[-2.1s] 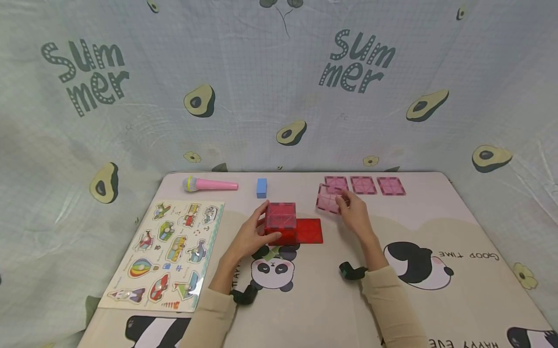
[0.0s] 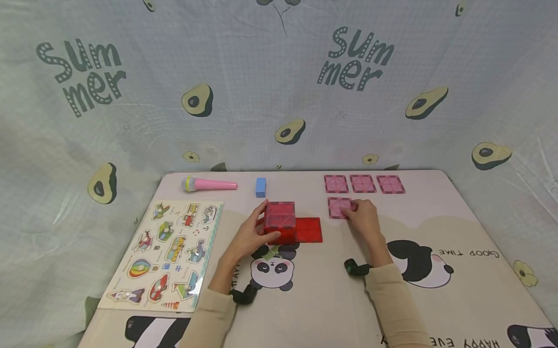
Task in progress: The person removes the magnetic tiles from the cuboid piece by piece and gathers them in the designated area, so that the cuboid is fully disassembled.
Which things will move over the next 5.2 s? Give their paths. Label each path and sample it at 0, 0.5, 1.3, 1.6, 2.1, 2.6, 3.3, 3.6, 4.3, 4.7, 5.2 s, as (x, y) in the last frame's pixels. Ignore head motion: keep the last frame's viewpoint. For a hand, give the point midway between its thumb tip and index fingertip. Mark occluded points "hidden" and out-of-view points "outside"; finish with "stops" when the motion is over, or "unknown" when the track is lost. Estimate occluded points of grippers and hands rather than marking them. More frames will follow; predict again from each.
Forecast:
red square magnetic tile: (309, 230) (309, 230) (309, 230) (309, 230) (309, 230) (308, 230) (309, 228) (309, 228) (311, 227) (313, 223) (321, 213)
right hand: (345, 206) (344, 206) (330, 203) (320, 208) (310, 221) (309, 229) (310, 228) (310, 227) (312, 223) (314, 218) (325, 210)

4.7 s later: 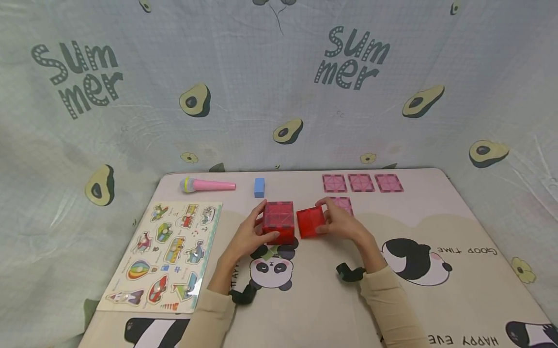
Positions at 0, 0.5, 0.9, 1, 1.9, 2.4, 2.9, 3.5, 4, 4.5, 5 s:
red square magnetic tile: (311, 222) (319, 213) (335, 200) (338, 199) (367, 193) (371, 201) (370, 205) stops
right hand: (313, 217) (324, 209) (341, 198) (344, 196) (372, 191) (377, 199) (377, 203) (375, 205) (374, 207) (377, 205) (371, 196)

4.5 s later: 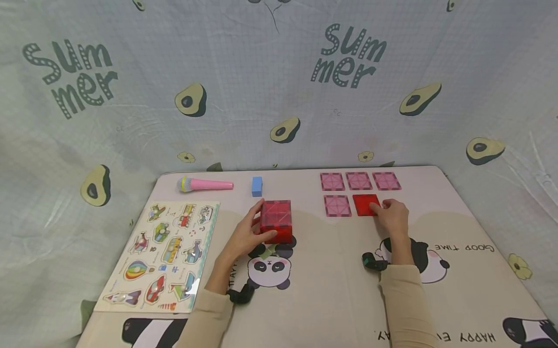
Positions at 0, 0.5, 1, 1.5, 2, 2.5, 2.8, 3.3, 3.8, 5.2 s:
right hand: (374, 203) (368, 195) (347, 192) (327, 194) (310, 198) (295, 207) (287, 214) (283, 221) (284, 221) (281, 214)

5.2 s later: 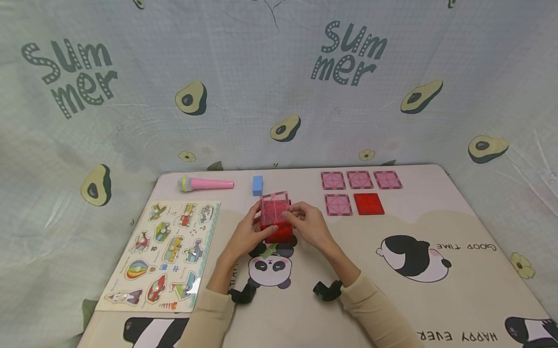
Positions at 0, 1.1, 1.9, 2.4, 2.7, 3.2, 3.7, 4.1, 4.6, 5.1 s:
pink square magnetic tile: (276, 208) (289, 195) (311, 182) (332, 175) (346, 173) (364, 171) (379, 175) (385, 177) (394, 180) (400, 185)
right hand: (281, 214) (295, 200) (318, 189) (338, 181) (352, 178) (369, 174) (385, 178) (390, 180) (401, 183) (408, 186)

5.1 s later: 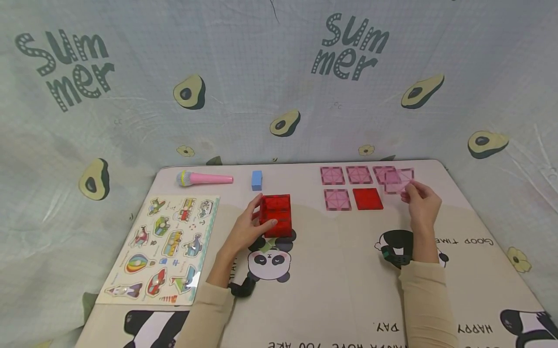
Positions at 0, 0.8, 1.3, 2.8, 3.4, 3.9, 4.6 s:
pink square magnetic tile: (399, 181) (399, 193) (398, 195) stops
right hand: (407, 182) (410, 191) (407, 194) (404, 198) (403, 188) (397, 181) (379, 176)

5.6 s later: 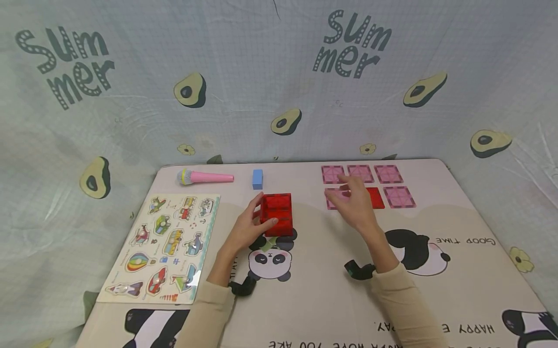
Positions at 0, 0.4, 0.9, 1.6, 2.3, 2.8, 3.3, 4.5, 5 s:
red square magnetic tile: (278, 227) (278, 227) (278, 227) (278, 227) (278, 228) (278, 229) (279, 230) (298, 219) (308, 217)
right hand: (328, 186) (308, 195) (290, 209) (281, 219) (281, 223) (281, 226) (284, 228) (300, 214) (311, 211)

